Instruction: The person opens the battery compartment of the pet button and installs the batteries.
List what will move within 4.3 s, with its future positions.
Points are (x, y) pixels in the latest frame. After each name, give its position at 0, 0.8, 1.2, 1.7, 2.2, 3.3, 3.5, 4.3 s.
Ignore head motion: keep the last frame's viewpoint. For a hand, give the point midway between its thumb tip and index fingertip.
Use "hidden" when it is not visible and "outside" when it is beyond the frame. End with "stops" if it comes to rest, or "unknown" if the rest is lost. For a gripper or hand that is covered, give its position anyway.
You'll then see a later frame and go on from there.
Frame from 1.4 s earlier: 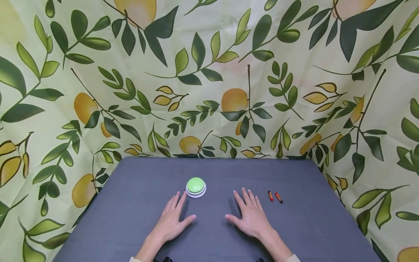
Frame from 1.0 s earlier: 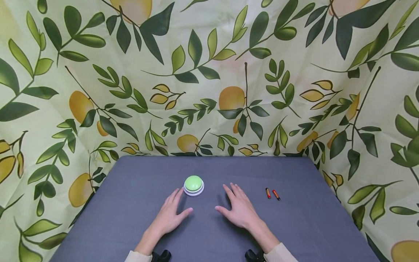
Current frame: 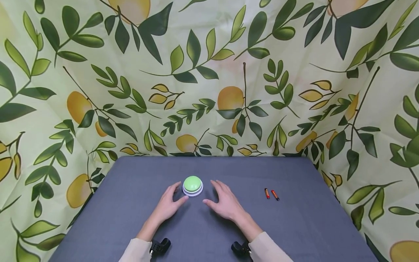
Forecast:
green and white pet button: (192, 186) (192, 186) (192, 186) (192, 186) (193, 187) (206, 191) (208, 193) (217, 193)
left hand: (185, 191) (186, 186) (188, 184) (190, 185) (192, 188) (204, 192) (207, 194) (215, 193)
right hand: (209, 192) (203, 184) (201, 184) (199, 186) (198, 189) (212, 192) (214, 194) (223, 194)

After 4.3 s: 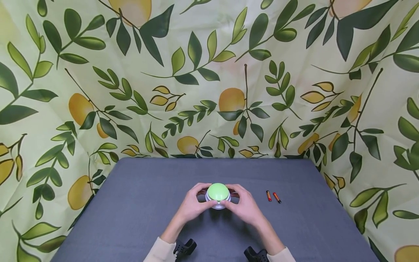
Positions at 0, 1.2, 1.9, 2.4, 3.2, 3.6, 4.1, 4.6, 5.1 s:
green and white pet button: (218, 195) (223, 188) (222, 189) (224, 191) (227, 192) (225, 193) (222, 190) (225, 192) (226, 193)
left hand: (216, 196) (218, 189) (218, 188) (220, 188) (228, 194) (229, 196) (227, 193) (231, 194) (232, 195)
right hand: (224, 196) (230, 190) (230, 190) (231, 190) stops

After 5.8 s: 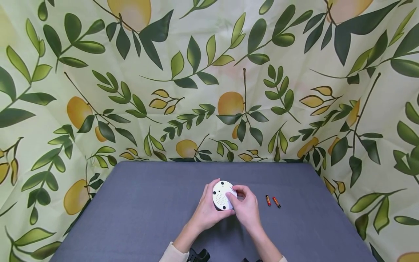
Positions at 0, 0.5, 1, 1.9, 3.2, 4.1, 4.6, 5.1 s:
white battery cover: (232, 192) (233, 189) (234, 189) (238, 183) (235, 191) stops
right hand: (232, 193) (236, 191) (237, 191) (242, 184) (235, 191) (247, 193) (262, 197) (273, 198)

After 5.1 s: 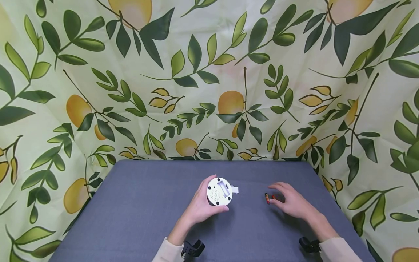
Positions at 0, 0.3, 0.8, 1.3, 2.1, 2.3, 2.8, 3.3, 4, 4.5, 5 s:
red and black battery: (274, 197) (274, 197) (274, 197) (276, 200) (275, 199) (273, 198) (265, 194) (255, 193) (244, 193) (237, 192) (232, 192)
right hand: (272, 196) (276, 198) (277, 203) (278, 203) (277, 203) (274, 201) (266, 197) (257, 196) (244, 196) (237, 194) (232, 195)

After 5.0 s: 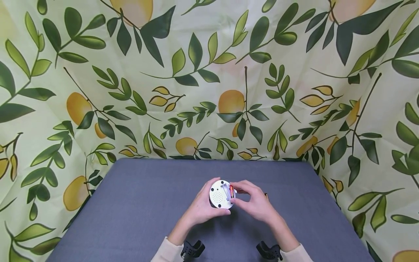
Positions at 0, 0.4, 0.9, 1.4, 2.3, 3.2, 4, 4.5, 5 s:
right hand: (232, 195) (229, 196) (229, 196) (232, 194) (230, 195) (233, 197) (251, 197) (260, 197) (265, 197)

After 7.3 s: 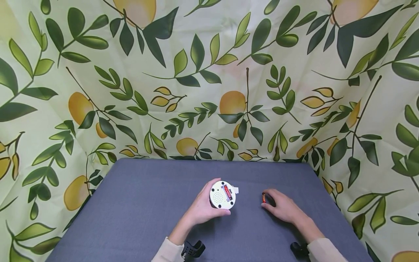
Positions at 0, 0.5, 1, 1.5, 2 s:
red and black battery: (264, 198) (258, 196) (253, 194) (247, 192) (242, 189)
right hand: (265, 200) (259, 198) (254, 197) (247, 195) (243, 191)

